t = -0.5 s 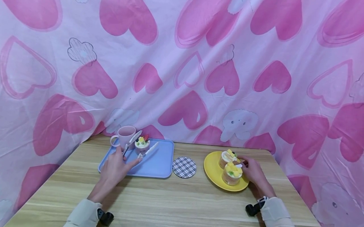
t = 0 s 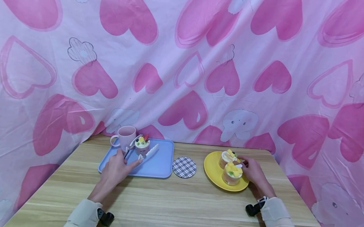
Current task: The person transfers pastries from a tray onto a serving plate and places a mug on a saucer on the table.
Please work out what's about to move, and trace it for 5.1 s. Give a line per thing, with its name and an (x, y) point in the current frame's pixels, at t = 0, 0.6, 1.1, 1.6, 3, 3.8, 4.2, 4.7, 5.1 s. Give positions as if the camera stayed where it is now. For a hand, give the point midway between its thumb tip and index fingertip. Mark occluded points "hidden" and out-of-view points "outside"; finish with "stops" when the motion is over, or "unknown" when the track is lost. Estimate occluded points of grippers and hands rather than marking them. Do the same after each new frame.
metal tongs with white tips: (134, 160) (132, 160) (133, 160) (134, 160) (143, 161) (151, 159) (155, 160) (162, 161) (166, 163)
cupcake with strawberry topping: (143, 146) (143, 146) (147, 146) (147, 145) (159, 146) (168, 147) (172, 146) (180, 149) (183, 150)
left hand: (132, 160) (131, 162) (133, 162) (135, 161) (145, 162) (153, 163) (157, 163) (164, 163) (168, 165)

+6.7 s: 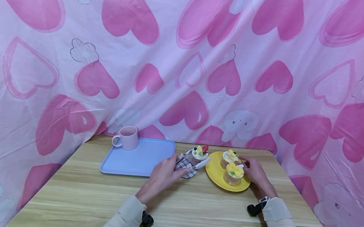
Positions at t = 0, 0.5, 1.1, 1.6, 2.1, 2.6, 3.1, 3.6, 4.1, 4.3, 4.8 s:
metal tongs with white tips: (183, 166) (188, 168) (194, 170) (197, 171) (197, 171) (192, 172) (187, 169) (176, 166) (161, 166) (157, 166) (145, 170)
cupcake with strawberry topping: (200, 156) (206, 158) (212, 160) (215, 161) (218, 163) stops
left hand: (185, 168) (190, 170) (197, 172) (200, 173) (199, 173) (196, 174) (192, 168) (181, 164) (166, 162) (161, 163) (150, 167)

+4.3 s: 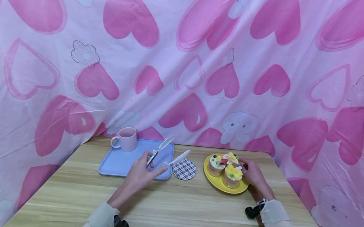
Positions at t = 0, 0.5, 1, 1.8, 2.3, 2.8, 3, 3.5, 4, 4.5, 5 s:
metal tongs with white tips: (155, 167) (144, 171) (133, 173) (127, 178) (124, 180) stops
left hand: (160, 164) (149, 168) (137, 171) (130, 179) (125, 180) (124, 167) (122, 156) (116, 146) (117, 141) (118, 141) (114, 141)
right hand: (242, 164) (242, 165) (242, 165) (242, 164) (242, 164) (243, 162) (245, 154) (234, 140) (204, 149) (192, 165) (190, 170)

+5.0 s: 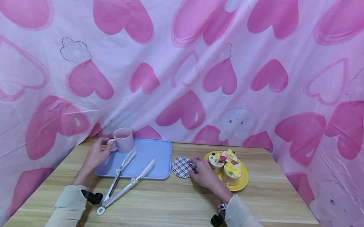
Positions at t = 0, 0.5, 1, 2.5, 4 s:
pink mug: (124, 140) (123, 141) (123, 141) (131, 134) (166, 146)
left hand: (110, 142) (112, 144) (111, 143) (118, 134) (154, 143)

